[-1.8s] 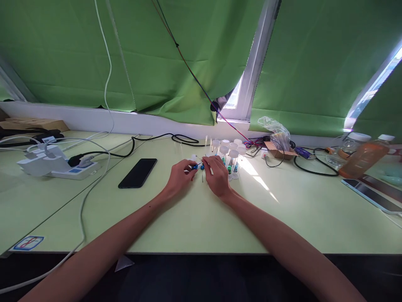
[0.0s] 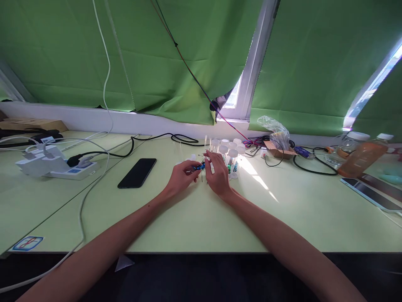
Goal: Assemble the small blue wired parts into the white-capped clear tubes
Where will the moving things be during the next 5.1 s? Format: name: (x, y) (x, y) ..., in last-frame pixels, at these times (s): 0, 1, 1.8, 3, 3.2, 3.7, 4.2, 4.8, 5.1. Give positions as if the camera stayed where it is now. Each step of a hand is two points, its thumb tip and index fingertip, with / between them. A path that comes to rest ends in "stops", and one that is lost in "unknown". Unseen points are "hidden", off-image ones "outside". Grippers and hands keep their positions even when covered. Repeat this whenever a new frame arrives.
right hand: (208, 160)/(203, 151) (203, 159)/(199, 161) (202, 161)/(200, 164) (199, 163)/(200, 165) (198, 164)/(201, 166) (198, 165)/(202, 165) (200, 164)/(201, 165) (198, 163)/(200, 166) (198, 164)/(196, 166)

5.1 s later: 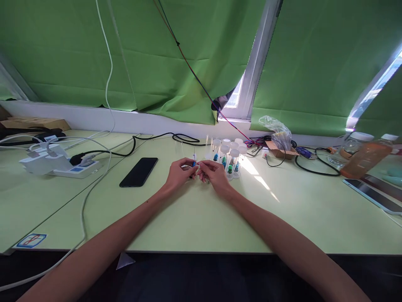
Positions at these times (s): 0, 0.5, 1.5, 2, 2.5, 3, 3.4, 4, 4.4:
left hand: (201, 166)/(197, 165) (198, 166)/(195, 162) (195, 171)/(197, 163) (197, 169)/(198, 163) (199, 166)/(196, 161) (197, 169)/(197, 162) (197, 169)/(198, 162) (197, 171)/(199, 163) (197, 173)/(200, 164)
right hand: (200, 163)/(197, 165) (196, 167)/(194, 165) (194, 170)/(192, 172) (196, 167)/(194, 173) (199, 163)/(192, 168) (196, 165)/(192, 166) (194, 167)/(193, 166) (193, 169)/(194, 170) (193, 172)/(193, 173)

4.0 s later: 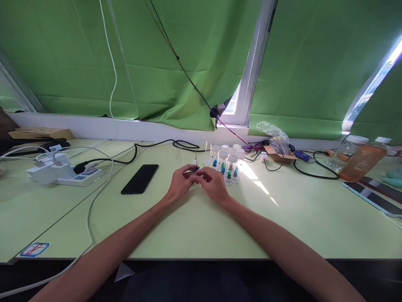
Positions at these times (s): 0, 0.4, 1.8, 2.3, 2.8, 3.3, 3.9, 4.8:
right hand: (193, 175)/(194, 176) (193, 178)/(193, 179) (201, 169)/(194, 172) (202, 169)/(200, 169) stops

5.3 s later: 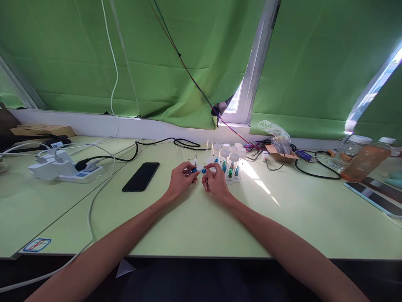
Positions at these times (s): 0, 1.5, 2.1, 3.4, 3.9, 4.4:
right hand: (205, 169)/(206, 168) (205, 171)/(200, 170) (204, 184)/(197, 181) (207, 178)/(205, 177) (204, 182)/(204, 181) (208, 178)/(207, 177)

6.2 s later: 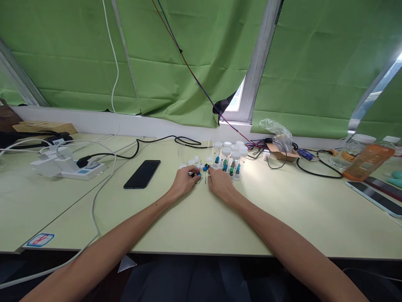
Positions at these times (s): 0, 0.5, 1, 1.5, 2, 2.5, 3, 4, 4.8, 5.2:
left hand: (200, 175)/(201, 174) (202, 176)/(201, 175) (197, 165)/(195, 168) (197, 173)/(193, 174) (194, 178)/(193, 179) (194, 177)/(193, 180) (200, 171)/(195, 174) (201, 173)/(199, 169) (203, 176)/(203, 176) (203, 168)/(201, 171)
right hand: (212, 177)/(210, 176) (212, 177)/(210, 177) (212, 173)/(209, 173) (210, 174)/(208, 174) (208, 175)/(208, 175) (209, 175)/(208, 176) (203, 174)/(203, 173) (204, 182)/(203, 177) (211, 179)/(206, 179) (209, 173)/(205, 172)

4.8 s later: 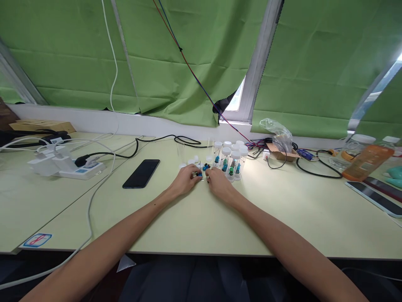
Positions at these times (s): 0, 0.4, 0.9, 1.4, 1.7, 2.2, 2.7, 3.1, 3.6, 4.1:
blue bead part with thin stem: (199, 174) (200, 169) (200, 170) (199, 170) (199, 170) (200, 171) (201, 169) (201, 167) stops
left hand: (203, 176)/(203, 175) (203, 167)/(200, 171) (204, 166)/(200, 171) (204, 166)/(199, 171) (203, 166)/(199, 171) (204, 168)/(202, 171) (204, 167)/(201, 169) stops
right hand: (210, 178)/(206, 178) (209, 173)/(205, 172) (202, 171)/(205, 170) (199, 175)/(203, 169) (199, 175)/(202, 169) (196, 176)/(201, 171) (198, 174)/(204, 168) (201, 170)/(206, 167) (204, 167)/(208, 165) (203, 167)/(209, 164)

